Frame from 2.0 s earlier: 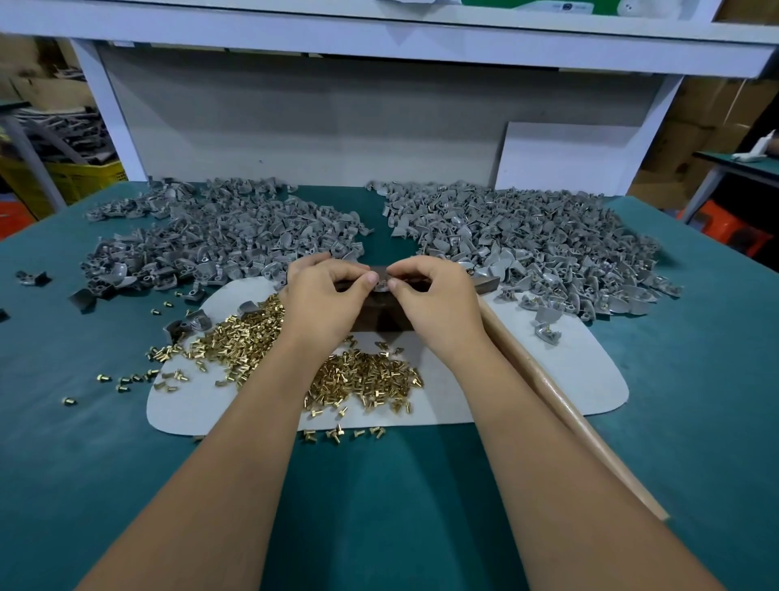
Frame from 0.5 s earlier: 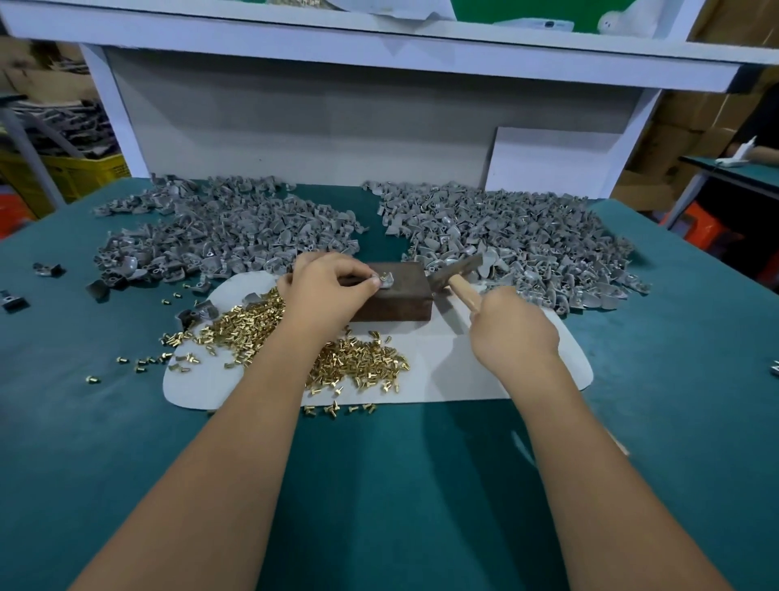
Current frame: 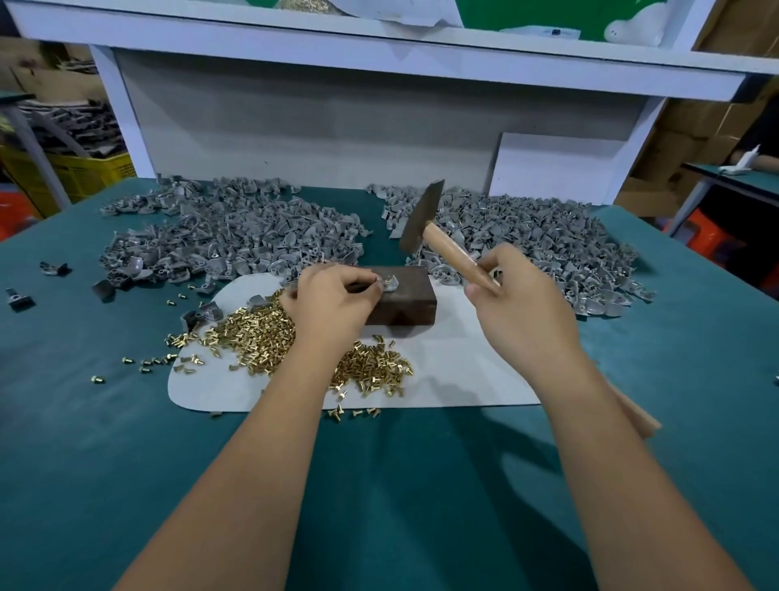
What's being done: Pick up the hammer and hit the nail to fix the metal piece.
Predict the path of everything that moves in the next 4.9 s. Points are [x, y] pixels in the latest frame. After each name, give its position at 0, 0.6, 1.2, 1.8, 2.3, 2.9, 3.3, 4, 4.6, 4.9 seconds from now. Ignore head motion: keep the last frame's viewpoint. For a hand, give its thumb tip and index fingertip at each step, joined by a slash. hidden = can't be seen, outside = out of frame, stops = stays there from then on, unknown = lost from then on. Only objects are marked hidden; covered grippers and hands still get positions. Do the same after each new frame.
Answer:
wooden-handled hammer: [505, 296] [501, 286] [486, 317] [484, 322] [486, 294] [485, 320] [490, 319] [486, 303] [501, 327] [506, 339]
right hand: [472, 277]/[475, 271] [474, 263]/[463, 219] [448, 288]/[433, 245] [450, 295]/[422, 236] [461, 279]/[445, 224] [444, 290]/[421, 246] [453, 292]/[427, 240] [460, 282]/[448, 235] [485, 309]/[490, 268] [498, 314]/[494, 296]

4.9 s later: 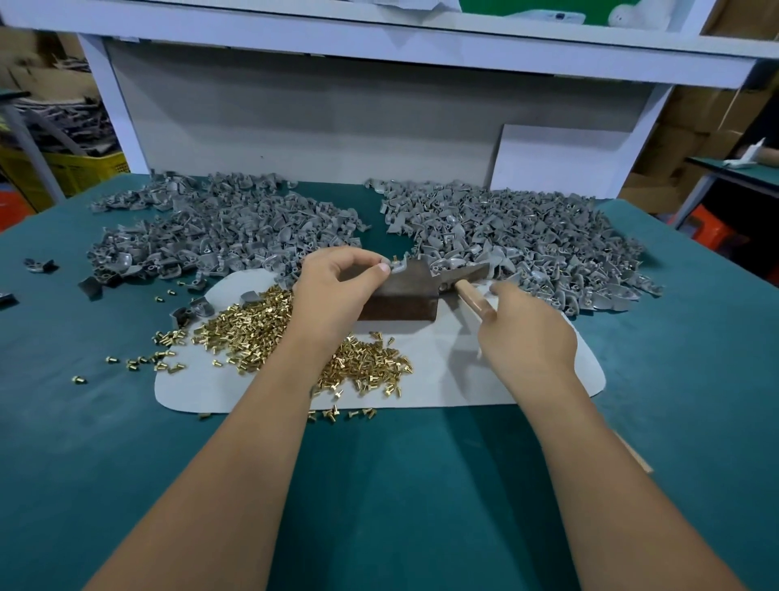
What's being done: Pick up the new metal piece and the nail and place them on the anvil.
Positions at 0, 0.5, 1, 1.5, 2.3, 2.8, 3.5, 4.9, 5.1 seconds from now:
wooden-handled hammer: [511, 334] [510, 344] [507, 360] stops
small gray metal piece: [397, 264] [412, 275] hidden hidden hidden hidden hidden hidden hidden
small gray metal piece: hidden hidden hidden hidden [362, 269] [381, 285] [391, 281] [382, 282] [384, 282]
left hand: [386, 262]/[393, 266] [414, 273]/[417, 267] [279, 267]/[289, 239] [251, 300]/[262, 279] [359, 268]/[369, 257] [357, 281]/[383, 261] [383, 273]/[383, 259] [374, 277]/[376, 254] [373, 277]/[377, 275]
right hand: [502, 309]/[498, 290] [416, 278]/[413, 263] [345, 279]/[334, 272] [300, 350]/[297, 343] [399, 273]/[391, 264] [421, 270]/[412, 262] [400, 275]/[391, 273] [399, 272]/[393, 271] [391, 277]/[384, 274]

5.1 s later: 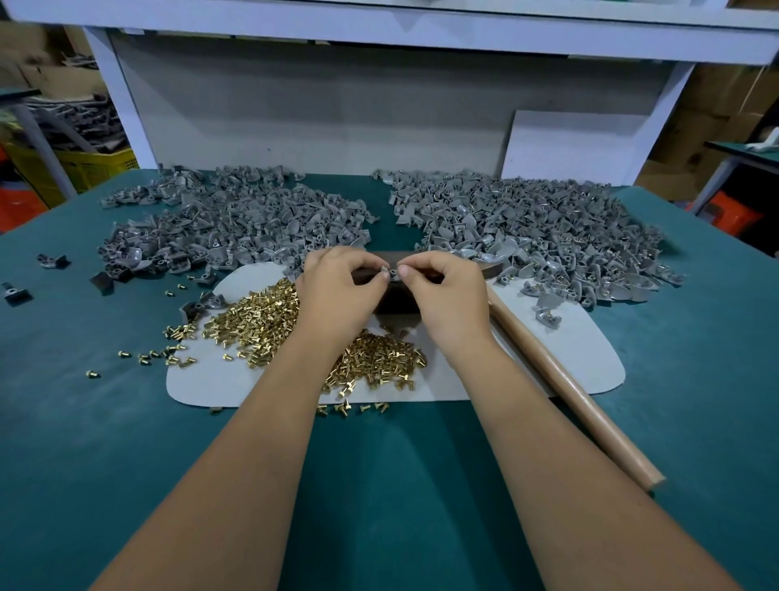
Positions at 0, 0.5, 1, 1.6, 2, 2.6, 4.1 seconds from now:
right hand: [402, 269]/[395, 266] [397, 261]/[389, 263] [398, 255]/[394, 264] [403, 256]/[395, 246] [410, 257]/[399, 259] [401, 262]/[395, 267] [399, 264]/[392, 262]

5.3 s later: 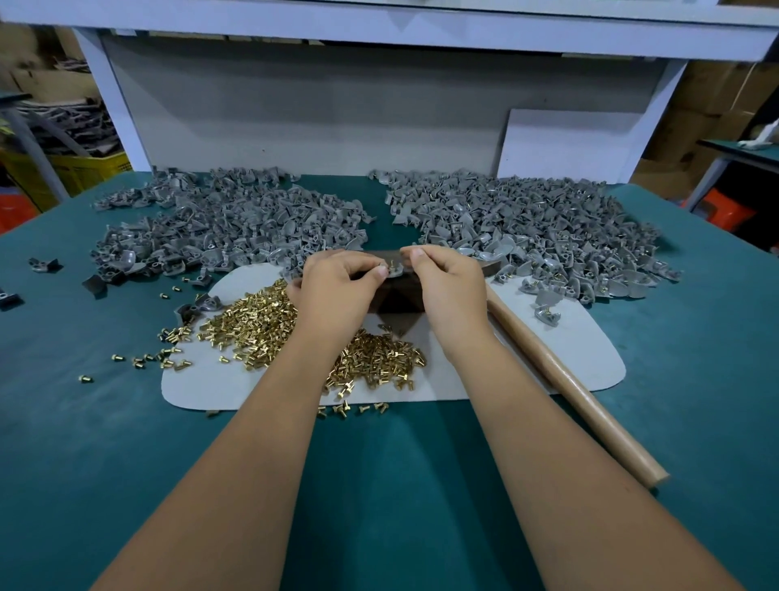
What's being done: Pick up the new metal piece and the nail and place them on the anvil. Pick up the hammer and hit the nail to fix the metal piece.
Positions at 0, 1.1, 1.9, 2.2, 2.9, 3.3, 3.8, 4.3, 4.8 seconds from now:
wooden-handled hammer: [542, 356] [542, 356] [542, 356] [543, 341] [546, 305] [538, 295] [519, 300] [513, 308] [525, 284]
right hand: [415, 250]/[398, 249] [395, 261]/[390, 268] [431, 244]/[406, 251] [461, 231]/[447, 253] [519, 288]/[525, 298] [480, 258]/[496, 265] [471, 265]/[452, 219] [465, 273]/[442, 217] [484, 263]/[474, 194]

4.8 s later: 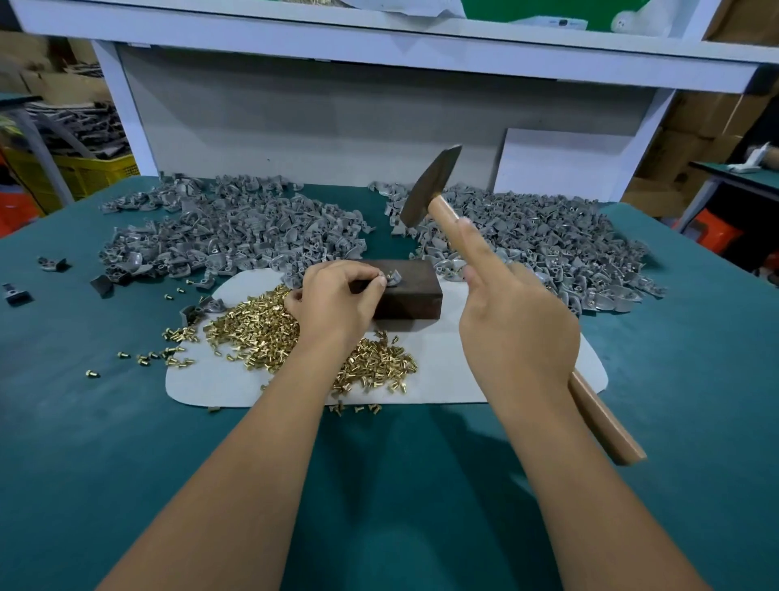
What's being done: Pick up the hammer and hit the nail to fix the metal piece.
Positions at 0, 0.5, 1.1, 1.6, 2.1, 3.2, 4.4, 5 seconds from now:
wooden-handled hammer: [511, 295] [499, 322] [495, 305] [496, 322] [496, 318] [537, 320] [505, 355] [505, 355]
left hand: [382, 274]/[383, 273] [379, 270]/[382, 269] [380, 270]/[381, 271] [379, 271]/[382, 270] [378, 270]/[381, 270] [382, 258]/[392, 267] [371, 265]/[383, 255] [290, 285]/[306, 271]
right hand: [475, 275]/[467, 210] [460, 290]/[444, 225] [460, 286]/[439, 219] [459, 295]/[448, 216] [460, 295]/[439, 220] [518, 292]/[517, 276] [416, 267]/[442, 217] [293, 362]/[306, 335]

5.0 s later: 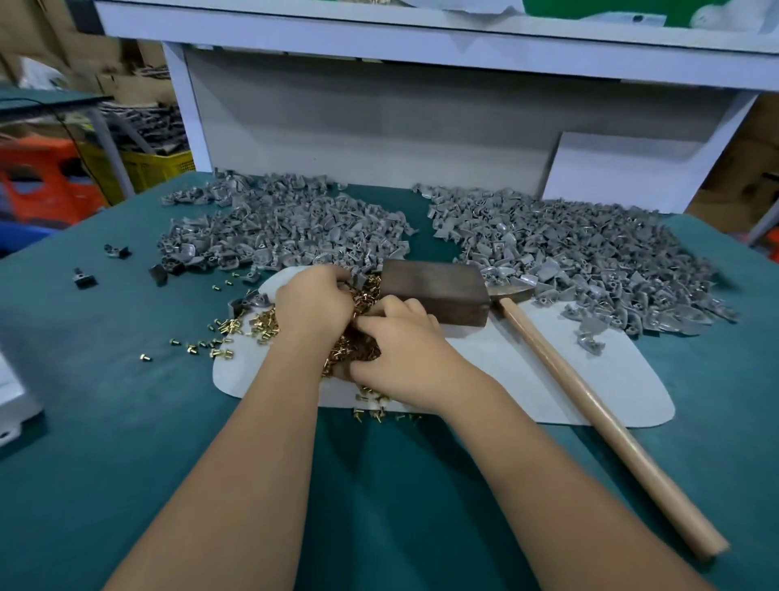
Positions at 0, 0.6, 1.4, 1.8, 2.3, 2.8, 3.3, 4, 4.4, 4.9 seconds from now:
small gray metal piece: hidden hidden [412, 282] [426, 286] [433, 285] [433, 285] [426, 284] [436, 283] stops
left hand: [334, 284]/[349, 271] [358, 254]/[351, 230] [405, 268]/[419, 253] [414, 283]/[429, 257] [425, 279]/[429, 276] [423, 276]/[428, 272] [420, 273]/[424, 272] [422, 274]/[425, 274] [426, 277]/[429, 278] [425, 279]/[432, 276]
right hand: [335, 363]/[348, 335] [345, 347]/[343, 350] [459, 268]/[452, 268] [446, 273]/[439, 271] [437, 275]/[432, 277] [437, 273]/[432, 278] [435, 272]/[431, 277] [452, 271]/[436, 269] [436, 278]/[435, 281] [436, 274]/[437, 281]

